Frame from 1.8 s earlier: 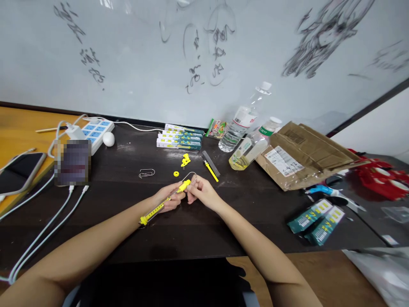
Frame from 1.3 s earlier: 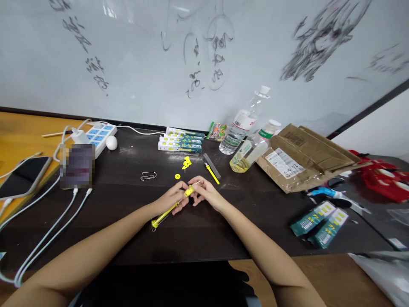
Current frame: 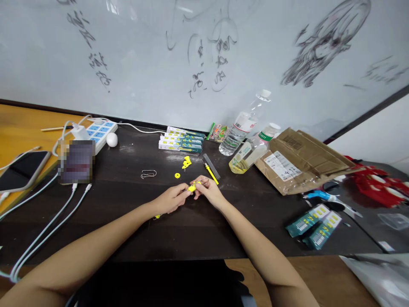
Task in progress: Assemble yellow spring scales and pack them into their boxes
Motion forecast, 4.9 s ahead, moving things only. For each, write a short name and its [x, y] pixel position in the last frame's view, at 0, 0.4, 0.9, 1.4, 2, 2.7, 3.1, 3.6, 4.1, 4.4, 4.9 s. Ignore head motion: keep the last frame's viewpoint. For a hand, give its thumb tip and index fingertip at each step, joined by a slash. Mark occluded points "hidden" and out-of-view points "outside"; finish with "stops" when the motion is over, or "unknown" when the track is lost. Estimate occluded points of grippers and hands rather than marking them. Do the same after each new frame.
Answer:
yellow spring scale: [178, 200] [176, 206] [178, 201] [184, 197] [205, 180] [208, 177] [209, 176] [208, 175] [214, 182] [208, 181] [225, 177]
left hand: [192, 192]/[190, 197] [190, 189]/[194, 203] [188, 188]/[194, 196] [190, 187]/[196, 188] [194, 197]/[201, 197] [194, 200]/[188, 206] [193, 198]/[187, 202] [194, 202]/[186, 205] [196, 212]/[189, 217] [196, 214]/[195, 220] [199, 225]/[205, 218]
right hand: [195, 185]/[192, 185] [195, 184]/[193, 186] [199, 180]/[191, 179] [194, 182]/[188, 181] [215, 167]/[209, 169] [216, 167]/[210, 166] [215, 167]/[206, 168] [211, 169]/[209, 165] [227, 161]/[218, 169] [214, 167]/[207, 167] [237, 159]/[232, 159]

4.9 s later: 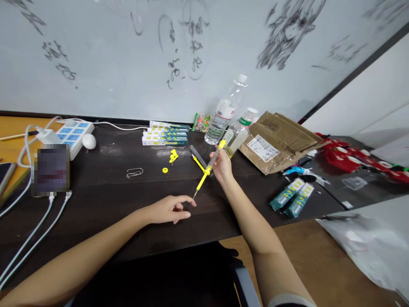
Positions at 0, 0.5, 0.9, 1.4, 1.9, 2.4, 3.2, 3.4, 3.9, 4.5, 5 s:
yellow spring scale: [210, 166] [198, 168] [204, 171] [204, 171] [209, 168] [205, 170] [181, 177] [177, 178] [176, 179] [174, 179] [173, 177]
green and white scale box: [299, 200] [299, 200] [299, 200] [299, 200] [299, 200] [299, 200] [299, 200] [299, 200] [299, 200] [299, 200] [298, 212]
left hand: [190, 215]/[195, 208] [189, 208]/[193, 210] [189, 214]/[193, 216] [188, 210]/[193, 210] [188, 213]/[193, 213] [189, 212]/[190, 215] [181, 187]/[182, 182] [179, 184]/[176, 179] [178, 185]/[179, 179] [176, 185]/[178, 171] [173, 184]/[174, 171]
right hand: [221, 147]/[216, 147] [203, 155]/[199, 154] [212, 150]/[207, 154] [212, 150]/[209, 154] [217, 150]/[214, 151] [213, 150]/[210, 154] [191, 167]/[181, 166] [184, 176]/[173, 172] [215, 163]/[211, 154] [306, 215]/[296, 204] [304, 214]/[300, 207]

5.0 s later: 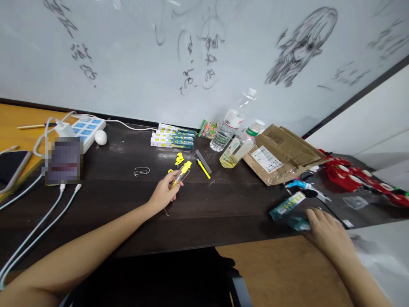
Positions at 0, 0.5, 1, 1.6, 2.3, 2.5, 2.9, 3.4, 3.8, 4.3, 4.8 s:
yellow spring scale: [179, 178] [170, 174] [171, 175] [170, 179] [171, 182] [171, 181] [168, 173] [164, 171] [166, 174] [168, 174] [171, 177]
green and white scale box: [300, 223] [215, 190] [200, 186] [204, 161] [202, 156] [198, 154] [199, 157] [202, 179] [203, 181] [204, 182] [208, 186]
left hand: [179, 185]/[181, 173] [176, 177]/[171, 178] [179, 180]/[175, 176] [181, 178]/[175, 178] [185, 183]/[179, 183] [185, 184]/[178, 183] [176, 175]/[174, 179] [169, 170]/[166, 174] [175, 175]/[172, 175] [178, 179]/[171, 176] [183, 184]/[175, 180]
right hand: [305, 226]/[301, 219] [198, 180]/[199, 179] [185, 190]/[182, 177] [189, 178]/[178, 173] [189, 179]/[177, 172] [200, 172]/[203, 153] [199, 174]/[200, 153] [192, 181]/[188, 169] [187, 183]/[183, 166] [188, 183]/[181, 167] [182, 188]/[180, 175]

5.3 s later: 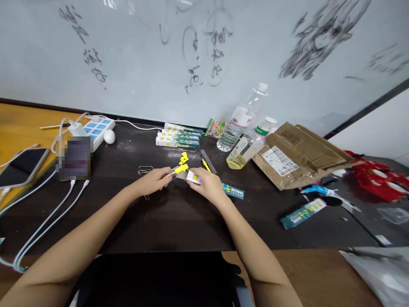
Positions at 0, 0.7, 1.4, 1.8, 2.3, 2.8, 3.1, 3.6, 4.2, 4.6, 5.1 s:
yellow spring scale: [167, 175] [172, 182] [166, 175] [175, 180] [177, 170] [180, 172] [180, 175] [212, 168] hidden hidden hidden
green and white scale box: [215, 185] [208, 189] [210, 191] [207, 193] [212, 190] [211, 190] [211, 190] [212, 179] [224, 172] stops
left hand: [173, 177]/[169, 183] [172, 188]/[165, 189] [159, 176]/[161, 174] [184, 178]/[180, 175] [170, 169]/[172, 163] [180, 175]/[181, 169] [176, 173]/[175, 173] [217, 165]/[209, 165] [216, 161]/[216, 159] [222, 161]/[219, 160] [222, 175]/[218, 144]
right hand: [190, 182]/[188, 171] [182, 191]/[179, 180] [183, 187]/[182, 177] [181, 190]/[179, 179] [186, 183]/[186, 171] [185, 184]/[185, 172] [184, 185]/[185, 172] [201, 177]/[214, 161] [215, 172]/[227, 157] [214, 171]/[226, 157] [218, 171]/[232, 155]

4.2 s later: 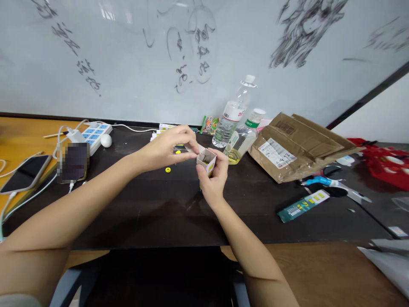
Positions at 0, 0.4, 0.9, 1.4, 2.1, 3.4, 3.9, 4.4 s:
green and white scale box: [206, 166] [208, 166] [206, 165] [186, 175] [177, 196] [173, 209] [169, 210] [170, 199]
left hand: [196, 155]/[197, 153] [201, 155]/[200, 154] [203, 169]/[199, 139] unknown
right hand: [198, 166]/[209, 151] [197, 166]/[208, 151] [200, 166]/[215, 149] [193, 167]/[204, 151] [183, 170]/[186, 159] [183, 169]/[181, 169] [184, 171]/[182, 171] [181, 170]/[178, 162]

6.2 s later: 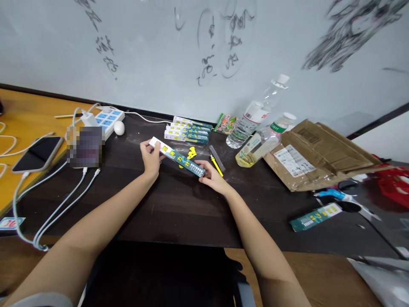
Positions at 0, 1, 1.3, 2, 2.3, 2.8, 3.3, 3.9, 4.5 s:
green and white scale box: [178, 158] [192, 127] [190, 124] stops
thin yellow plastic rod: [217, 166] [217, 166] [217, 166] [217, 166] [217, 166] [217, 162] [215, 163] [202, 174] [198, 173]
left hand: [160, 143]/[153, 143] [176, 156]/[173, 144] [176, 156]/[174, 145] [175, 154]/[178, 154] [176, 157]/[177, 157] [183, 168]/[186, 168] [181, 166]/[185, 167] [193, 176]/[196, 174] [194, 176]/[196, 174]
right hand: [197, 181]/[195, 164] [206, 133]/[209, 131] [203, 128]/[203, 123] [220, 168]/[215, 165] [226, 165]/[221, 163] [221, 166]/[220, 166] [215, 167]/[216, 170] [206, 173]/[203, 172] [214, 168]/[213, 162]

